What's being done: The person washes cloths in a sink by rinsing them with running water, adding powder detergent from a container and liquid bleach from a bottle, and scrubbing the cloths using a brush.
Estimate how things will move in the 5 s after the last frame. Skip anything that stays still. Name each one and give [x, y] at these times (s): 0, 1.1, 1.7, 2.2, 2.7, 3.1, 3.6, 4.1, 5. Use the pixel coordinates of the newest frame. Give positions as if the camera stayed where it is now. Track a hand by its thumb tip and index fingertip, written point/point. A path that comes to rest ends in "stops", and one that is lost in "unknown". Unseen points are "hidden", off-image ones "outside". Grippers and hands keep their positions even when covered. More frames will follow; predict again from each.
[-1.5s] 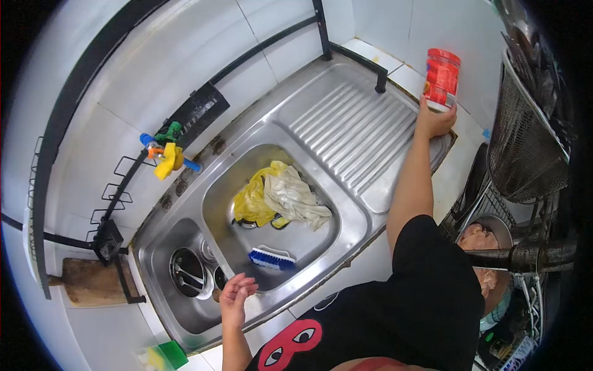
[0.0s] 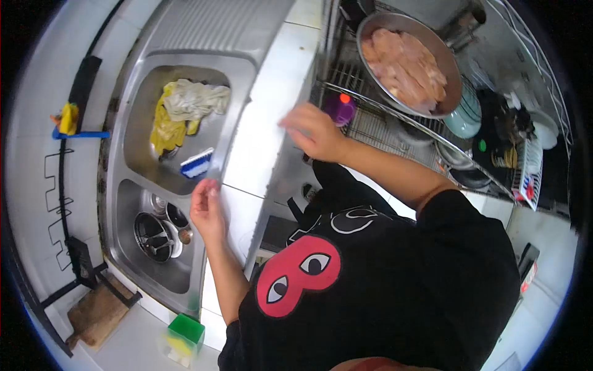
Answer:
purple bleach bottle: [339, 110] [338, 113] [386, 195] [288, 164] [224, 134] [229, 89] [210, 69] [172, 59] [158, 86]
orange bottle cap: [345, 98] [345, 98] [316, 133] [182, 78] [176, 138] [177, 173] [179, 203] [187, 210] [190, 215]
left hand: [212, 189]/[205, 179] [214, 195]/[200, 184] [371, 187]/[361, 162] [148, 160]/[160, 167] [90, 128]/[105, 130] [129, 190]/[143, 193] [141, 231]/[156, 231] [146, 235]/[159, 235] [147, 241]/[159, 240]
right hand: [293, 130]/[285, 122] [335, 109]/[336, 109] [384, 172]/[372, 156] [196, 160]/[203, 116] [137, 136]/[152, 107] [149, 97]/[165, 74] [143, 89]/[156, 64] [118, 83]/[131, 59] [112, 107]/[122, 85]

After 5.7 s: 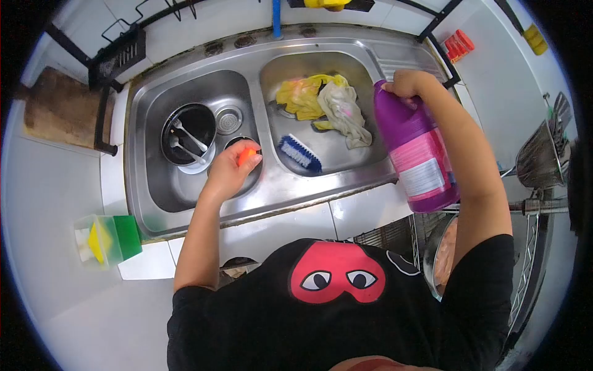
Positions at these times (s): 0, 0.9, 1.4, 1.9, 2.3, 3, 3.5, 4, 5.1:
purple bleach bottle: [415, 148] [399, 150] [404, 129] [412, 130] [440, 213] [411, 312] [361, 323] [319, 318] [263, 208]
orange bottle cap: [248, 157] [250, 158] [247, 161] [316, 67] [351, 80] [347, 156] [317, 232] [285, 290] [262, 196]
left hand: [258, 158]/[256, 152] [257, 169]/[258, 150] [254, 168]/[255, 147] [331, 94]/[339, 68] [423, 137]/[412, 121] [412, 305]/[416, 287] [347, 323]/[338, 312] [293, 333]/[301, 327] [285, 293]/[281, 287]
right hand: [382, 86]/[407, 101] [358, 93]/[387, 105] [370, 73]/[390, 82] [398, 70]/[410, 78] [434, 165]/[440, 148] [409, 308]/[418, 285] [349, 325]/[358, 311] [310, 328]/[310, 315] [269, 204]/[270, 200]

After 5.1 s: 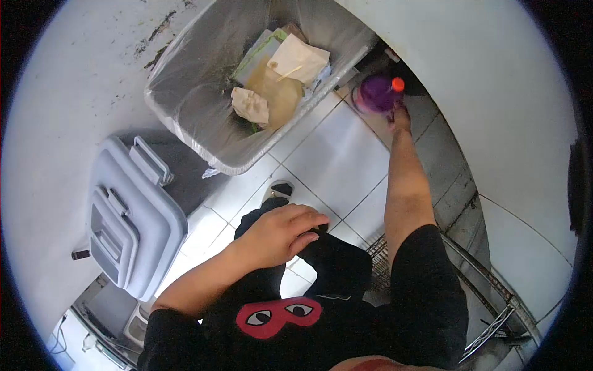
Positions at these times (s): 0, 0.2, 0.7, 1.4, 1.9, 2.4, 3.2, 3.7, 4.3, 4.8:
purple bleach bottle: [376, 95] [380, 80] hidden hidden hidden hidden hidden hidden hidden hidden
left hand: [316, 240]/[327, 221] [334, 270]/[348, 251] unknown
right hand: [394, 102]/[394, 101] [395, 142]/[390, 137] [433, 317]/[435, 303] unknown

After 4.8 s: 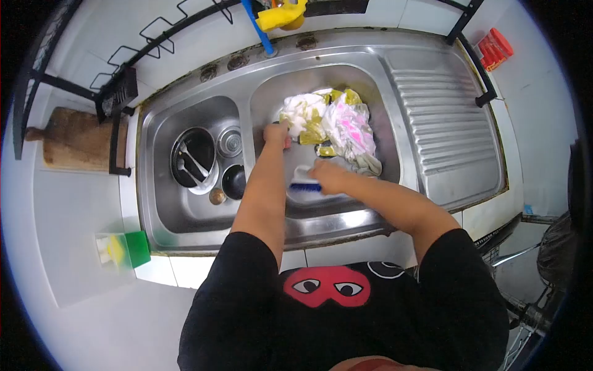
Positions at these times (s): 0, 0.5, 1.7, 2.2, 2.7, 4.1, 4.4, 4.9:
blue and white scrub brush: [308, 180] [348, 146] [301, 176] [313, 127] [320, 119] [338, 118] [373, 98] [300, 182]
yellow and grey cloth: [303, 118] [317, 108] [308, 140] [302, 156] [304, 151] [309, 149] [313, 101] [303, 153]
left hand: [287, 120]/[286, 131] [298, 78]/[294, 76] [297, 210]/[297, 187] [295, 210]/[298, 195] [297, 195]/[298, 190] [305, 138]/[305, 135] [313, 123]/[314, 115] [307, 208]/[304, 203]
right hand: [324, 194]/[313, 178] [341, 142]/[351, 136] [310, 156]/[298, 145] [314, 132]/[306, 121] [316, 117]/[311, 105] [332, 114]/[333, 99] [365, 95]/[368, 78] [306, 183]/[292, 172]

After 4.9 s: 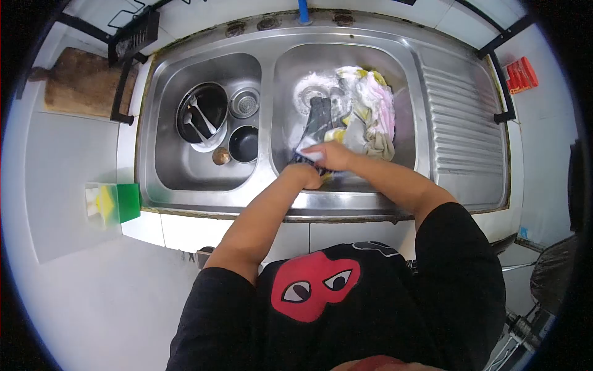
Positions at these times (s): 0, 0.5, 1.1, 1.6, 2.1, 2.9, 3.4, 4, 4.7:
blue and white scrub brush: [312, 155] [341, 109] [342, 139] [321, 150] [347, 99] [328, 139] [318, 137] [353, 119] [337, 106]
yellow and grey cloth: [321, 125] [305, 140] [315, 152] [305, 133] [307, 115] [331, 151] [326, 141] [322, 139] [332, 134]
left hand: [315, 182]/[312, 177] [315, 181]/[309, 179] [332, 168]/[326, 161] [305, 183]/[303, 174] [307, 183]/[304, 172] [308, 165]/[312, 162] [306, 175]/[310, 168] [315, 154]/[313, 152] [318, 173]/[316, 171]
right hand: [318, 157]/[306, 143] [338, 118]/[333, 103] [340, 141]/[332, 124] [329, 153]/[314, 137] [343, 111]/[338, 94] [329, 146]/[321, 127] [317, 142]/[307, 126] [348, 123]/[346, 105] [335, 117]/[330, 100]

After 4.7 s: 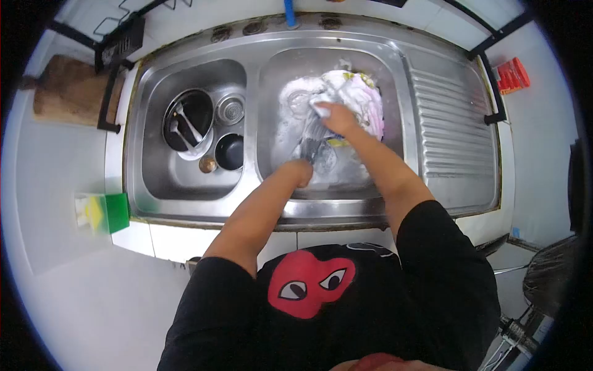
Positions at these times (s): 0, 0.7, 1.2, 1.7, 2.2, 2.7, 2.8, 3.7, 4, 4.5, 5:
blue and white scrub brush: [323, 111] [349, 177] [349, 175] [349, 177] [356, 178] [365, 173] [362, 176] [375, 126] [331, 118] [301, 142] [297, 152]
yellow and grey cloth: [317, 144] [346, 173] stops
white cloth: [364, 105] [345, 125] [366, 74] [343, 96] [349, 89] [345, 86] stops
yellow and grey cloth: [362, 80] [362, 80] [362, 80] [362, 80] [357, 112] [327, 131] [323, 130] [335, 101] [310, 132] [316, 120] [319, 125]
left hand: [305, 180]/[303, 177] [337, 145]/[329, 131] [366, 76]/[355, 68] [324, 129]/[323, 126] [342, 110]/[338, 98] [320, 132]/[310, 124] [317, 114]/[308, 111] [323, 95]/[318, 83] [296, 174]/[298, 166] [297, 166]/[296, 167] [296, 172]/[296, 169]
right hand: [321, 123]/[316, 105] [346, 186]/[324, 174] [348, 185]/[325, 174] [348, 188]/[326, 177] [354, 188]/[334, 180] [365, 178]/[351, 167] [361, 178]/[346, 169] [367, 123]/[369, 105] [332, 132]/[326, 110] [305, 154]/[294, 135] [302, 152]/[289, 135]

